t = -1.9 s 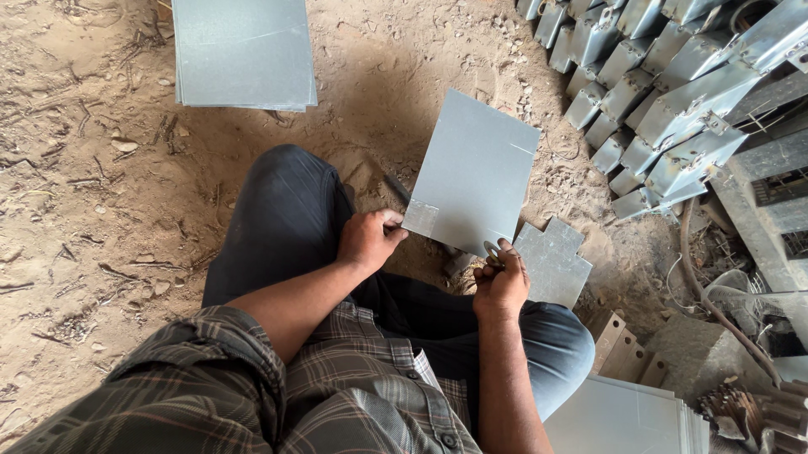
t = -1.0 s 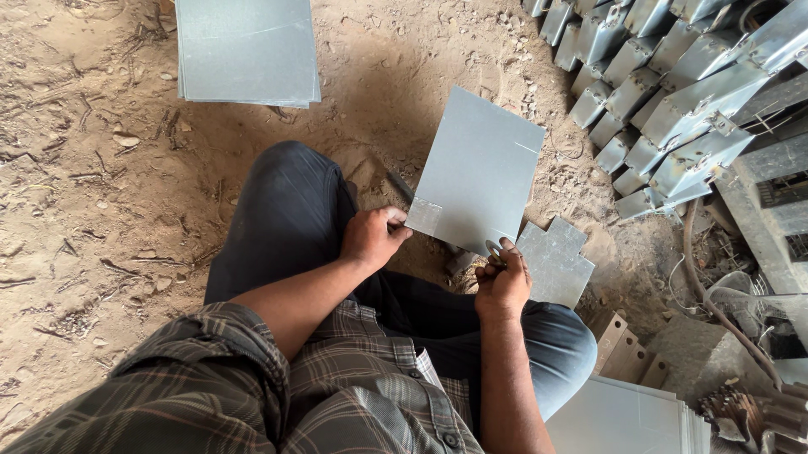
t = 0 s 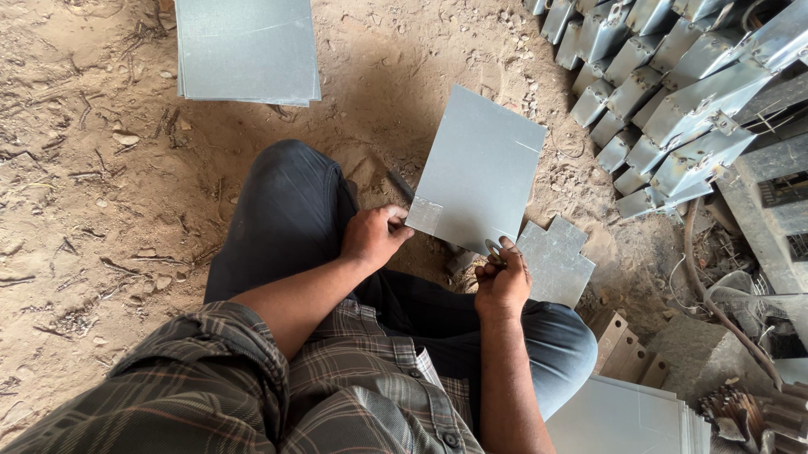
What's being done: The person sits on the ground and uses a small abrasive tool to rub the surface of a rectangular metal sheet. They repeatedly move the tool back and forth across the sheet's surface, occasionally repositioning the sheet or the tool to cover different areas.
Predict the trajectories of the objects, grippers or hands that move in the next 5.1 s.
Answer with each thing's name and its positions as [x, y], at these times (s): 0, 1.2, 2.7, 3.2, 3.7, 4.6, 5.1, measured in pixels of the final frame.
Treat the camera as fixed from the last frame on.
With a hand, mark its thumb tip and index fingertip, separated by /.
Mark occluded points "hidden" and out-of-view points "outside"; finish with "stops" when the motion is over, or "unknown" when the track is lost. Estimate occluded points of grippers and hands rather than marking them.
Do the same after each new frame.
small abrasive disc with yellow label: [494, 251] [483, 257] [461, 242] [461, 243] [462, 243] [447, 242] [446, 221]
left hand: [411, 231]/[406, 216] [414, 232]/[410, 201] [416, 233]/[410, 200] [416, 233]/[410, 199] [417, 234]/[410, 200] [429, 211]/[436, 218] [428, 211]/[438, 216]
right hand: [505, 253]/[504, 239] [496, 252]/[492, 238] [461, 246]/[467, 233] [462, 246]/[467, 233] [463, 246]/[468, 233] [445, 249]/[459, 234] [444, 218]/[457, 206]

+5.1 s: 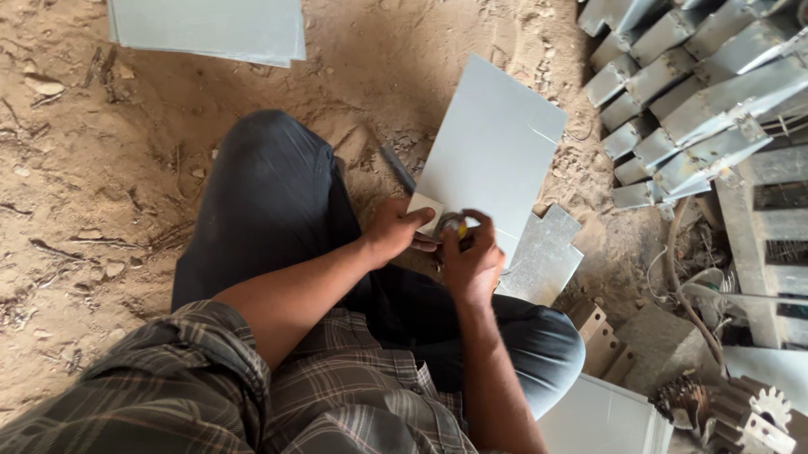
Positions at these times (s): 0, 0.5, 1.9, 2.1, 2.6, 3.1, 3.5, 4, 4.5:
rectangular metal sheet with scribed marks: [487, 154] [479, 149] [475, 165] [473, 165] [473, 164] [478, 175] stops
small square metal template: [425, 213] [420, 210] [413, 216] stops
small abrasive disc with yellow label: [452, 228] [450, 226] [446, 224] [432, 253] [424, 265] [442, 256] [434, 257] [438, 233] [441, 231]
right hand: [450, 226]/[465, 213] [445, 219]/[455, 209] [442, 219]/[450, 206] [426, 244]/[435, 229] [420, 255]/[432, 244] [434, 266]/[454, 243] [424, 267]/[449, 238] [432, 243]/[450, 218] [436, 241]/[449, 217]

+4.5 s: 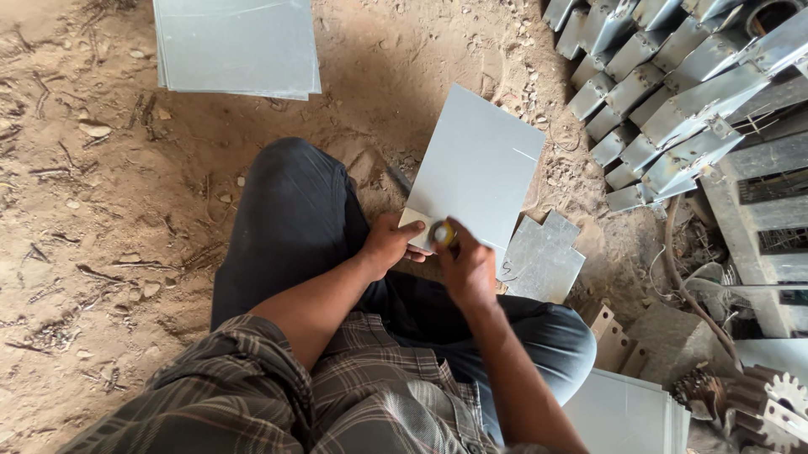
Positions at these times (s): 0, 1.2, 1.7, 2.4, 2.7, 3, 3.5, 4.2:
small abrasive disc with yellow label: [443, 233] [442, 236] [425, 272] [450, 224] [435, 249] [455, 223] [455, 220] [438, 255]
right hand: [439, 243]/[449, 220] [436, 245]/[447, 222] [424, 287]/[430, 255] [447, 233]/[458, 207] [431, 256]/[440, 233] [446, 234]/[459, 212] [448, 229]/[462, 208] [433, 266]/[441, 245]

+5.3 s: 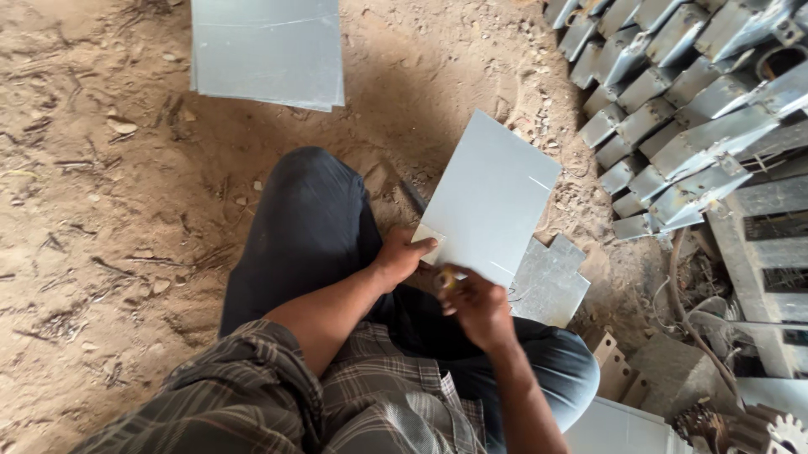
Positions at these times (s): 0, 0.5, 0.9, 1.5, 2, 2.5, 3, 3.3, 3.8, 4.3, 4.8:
small abrasive disc with yellow label: [444, 280] [446, 267] [464, 248] [468, 248] [457, 267] [435, 293] [464, 234] [454, 233] [439, 222] [429, 219] [423, 214]
right hand: [449, 282]/[450, 260] [444, 278]/[450, 255] [461, 258]/[475, 236] [462, 260]/[476, 238] [453, 279]/[460, 255] [445, 291]/[447, 267] [472, 242]/[471, 226] [459, 236]/[456, 226] [442, 224]/[441, 219] [436, 223]/[435, 218] [428, 219]/[426, 213]

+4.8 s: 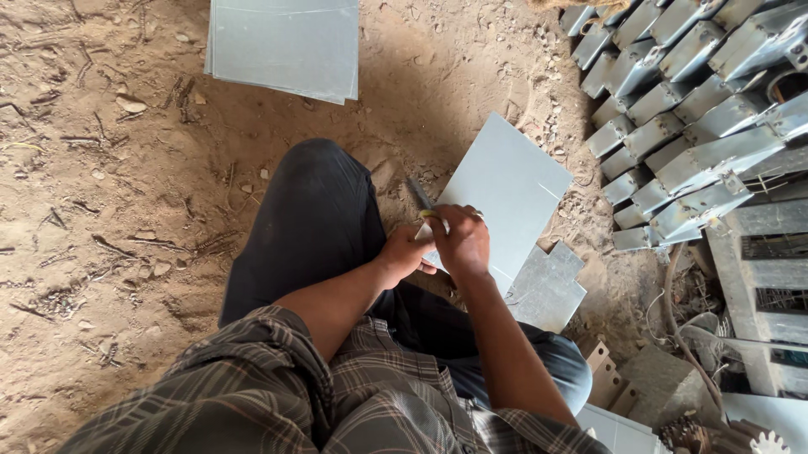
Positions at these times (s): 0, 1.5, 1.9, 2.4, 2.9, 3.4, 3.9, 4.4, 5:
small abrasive disc with yellow label: [429, 214] [427, 215] [469, 232] [452, 225] [450, 224] [449, 226] [450, 229] [423, 210] [464, 241]
right hand: [434, 219]/[432, 214] [433, 222]/[434, 217] [464, 238]/[469, 231] [451, 226]/[453, 222] [449, 224]/[449, 218] [449, 227]/[448, 220] [451, 229]/[451, 224] [426, 216]/[425, 210] [458, 238]/[472, 235]

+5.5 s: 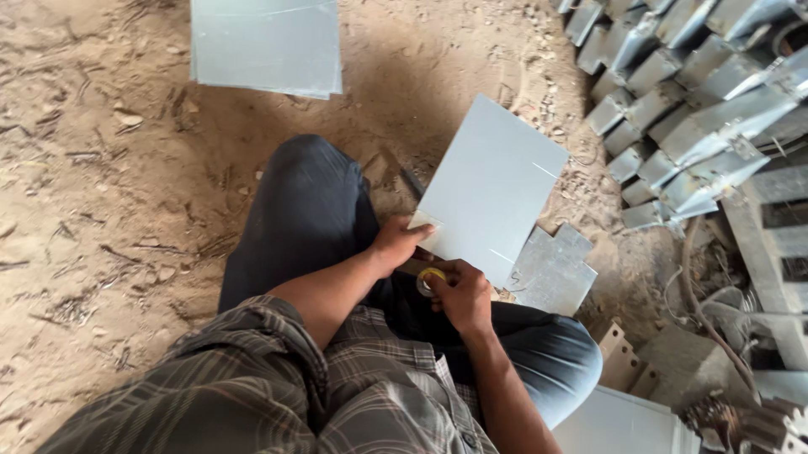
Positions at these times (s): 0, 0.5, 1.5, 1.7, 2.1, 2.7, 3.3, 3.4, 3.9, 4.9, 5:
small square metal template: [424, 228] [415, 232] [400, 205] [416, 147] [420, 141] [404, 171] [418, 209] [418, 209] [419, 206] [429, 214] [427, 214]
small abrasive disc with yellow label: [431, 281] [434, 291] [506, 282] [491, 287] [502, 275] [528, 275] [529, 271] [527, 270] [521, 272] stops
left hand: [428, 227]/[432, 229] [428, 245]/[424, 234] [400, 195]/[403, 197] [419, 140]/[408, 128] [424, 136]/[413, 142] [416, 169]/[411, 167] [418, 204]/[420, 211] [418, 202]/[421, 212] [414, 193]/[404, 194] [422, 207]/[415, 204] [422, 206]/[415, 205]
right hand: [422, 281]/[428, 273] [439, 280]/[434, 272] [517, 268]/[515, 274] [495, 272]/[493, 281] [513, 259]/[511, 262] [540, 268]/[539, 269] [538, 268]/[548, 260] [538, 268]/[553, 263] [532, 273]/[553, 274] [530, 267]/[535, 265] [530, 267]/[535, 264]

